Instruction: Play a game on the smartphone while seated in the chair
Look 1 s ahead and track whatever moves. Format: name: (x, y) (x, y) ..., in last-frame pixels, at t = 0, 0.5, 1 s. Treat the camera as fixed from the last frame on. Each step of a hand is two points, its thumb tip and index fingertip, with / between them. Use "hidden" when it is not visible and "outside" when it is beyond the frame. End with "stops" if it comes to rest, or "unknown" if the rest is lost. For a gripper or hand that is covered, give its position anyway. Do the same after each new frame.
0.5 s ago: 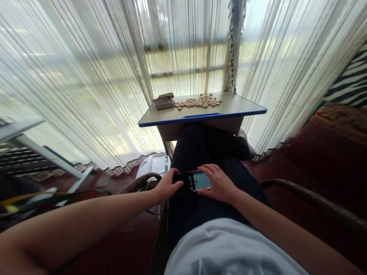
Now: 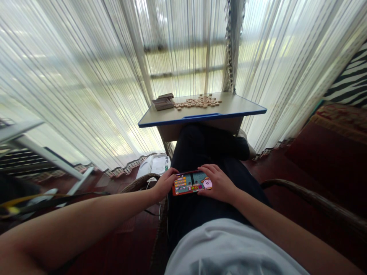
left hand: (177, 177)/(179, 175) (183, 184)/(180, 174) (183, 188)/(181, 173)
right hand: (200, 193)/(198, 168) (201, 195)/(196, 172) (203, 193)/(194, 182)

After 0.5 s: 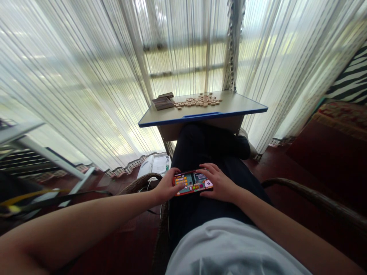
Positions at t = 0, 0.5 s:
right hand: (202, 194)/(197, 171) (203, 193)/(195, 181)

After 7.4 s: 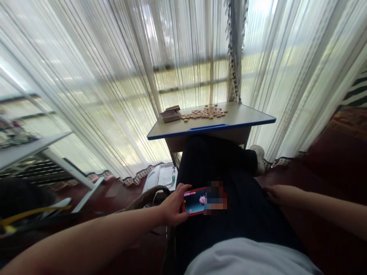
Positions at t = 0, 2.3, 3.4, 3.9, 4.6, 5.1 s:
left hand: (187, 214)/(192, 186) (183, 197)/(186, 187) (182, 195)/(185, 190) (182, 193)/(185, 191) (182, 197)/(185, 186) (185, 195)/(186, 186)
right hand: (268, 192)/(266, 189) (241, 159)/(245, 160) (247, 171)/(250, 174) unknown

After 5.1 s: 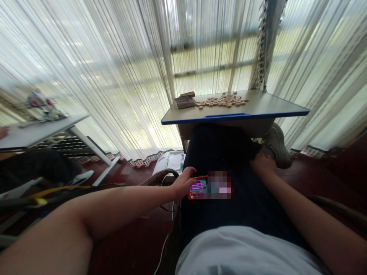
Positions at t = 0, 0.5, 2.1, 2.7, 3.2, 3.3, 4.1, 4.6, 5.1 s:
left hand: (194, 181)/(195, 172) (194, 184)/(196, 173) (193, 192)/(198, 169) (203, 189)/(197, 169) (196, 180)/(197, 168) stops
right hand: (251, 160)/(257, 156) (251, 155)/(257, 149) (254, 160)/(262, 161) (249, 171)/(254, 163) (224, 200)/(220, 175) (224, 200)/(220, 175) (218, 203)/(212, 182) (220, 200)/(218, 180) (224, 193)/(223, 186)

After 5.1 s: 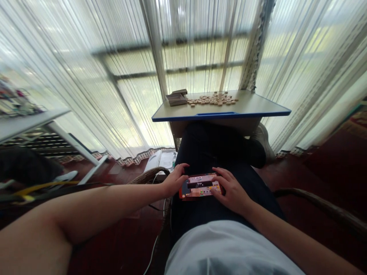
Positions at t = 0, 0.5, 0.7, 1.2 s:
right hand: (214, 189)/(213, 182) (218, 184)/(216, 180) (219, 184)/(217, 178) (220, 182)/(219, 173)

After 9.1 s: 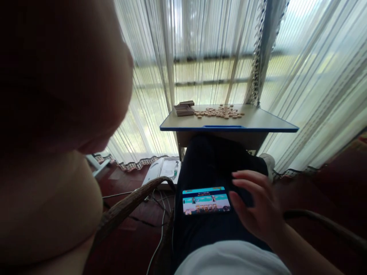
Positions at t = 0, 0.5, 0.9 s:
right hand: (223, 194)/(222, 181) (215, 195)/(217, 177) unknown

